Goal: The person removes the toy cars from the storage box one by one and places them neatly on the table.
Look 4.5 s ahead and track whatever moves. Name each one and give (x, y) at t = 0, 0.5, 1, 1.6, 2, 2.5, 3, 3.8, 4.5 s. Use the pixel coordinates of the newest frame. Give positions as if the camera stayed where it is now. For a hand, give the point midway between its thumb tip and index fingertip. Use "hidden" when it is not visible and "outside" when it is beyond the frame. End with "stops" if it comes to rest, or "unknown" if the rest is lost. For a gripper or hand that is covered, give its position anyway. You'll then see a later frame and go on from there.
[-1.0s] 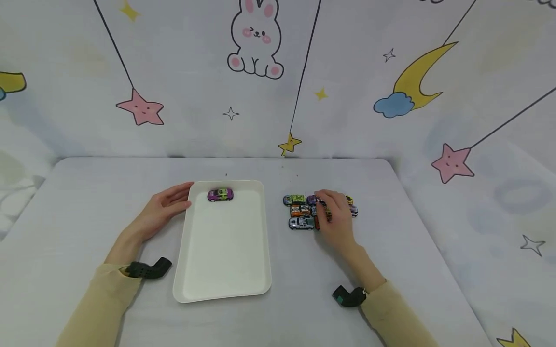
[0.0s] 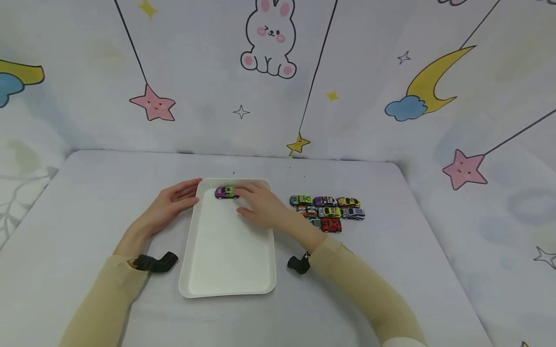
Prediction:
purple and green toy car: (228, 193) (229, 194) (230, 195) (234, 199) (242, 202) (259, 204) (279, 208) (321, 215) (353, 220)
right hand: (236, 202) (233, 198) (236, 197) (239, 200) (246, 203) (267, 205) (287, 211) (331, 219) (363, 225)

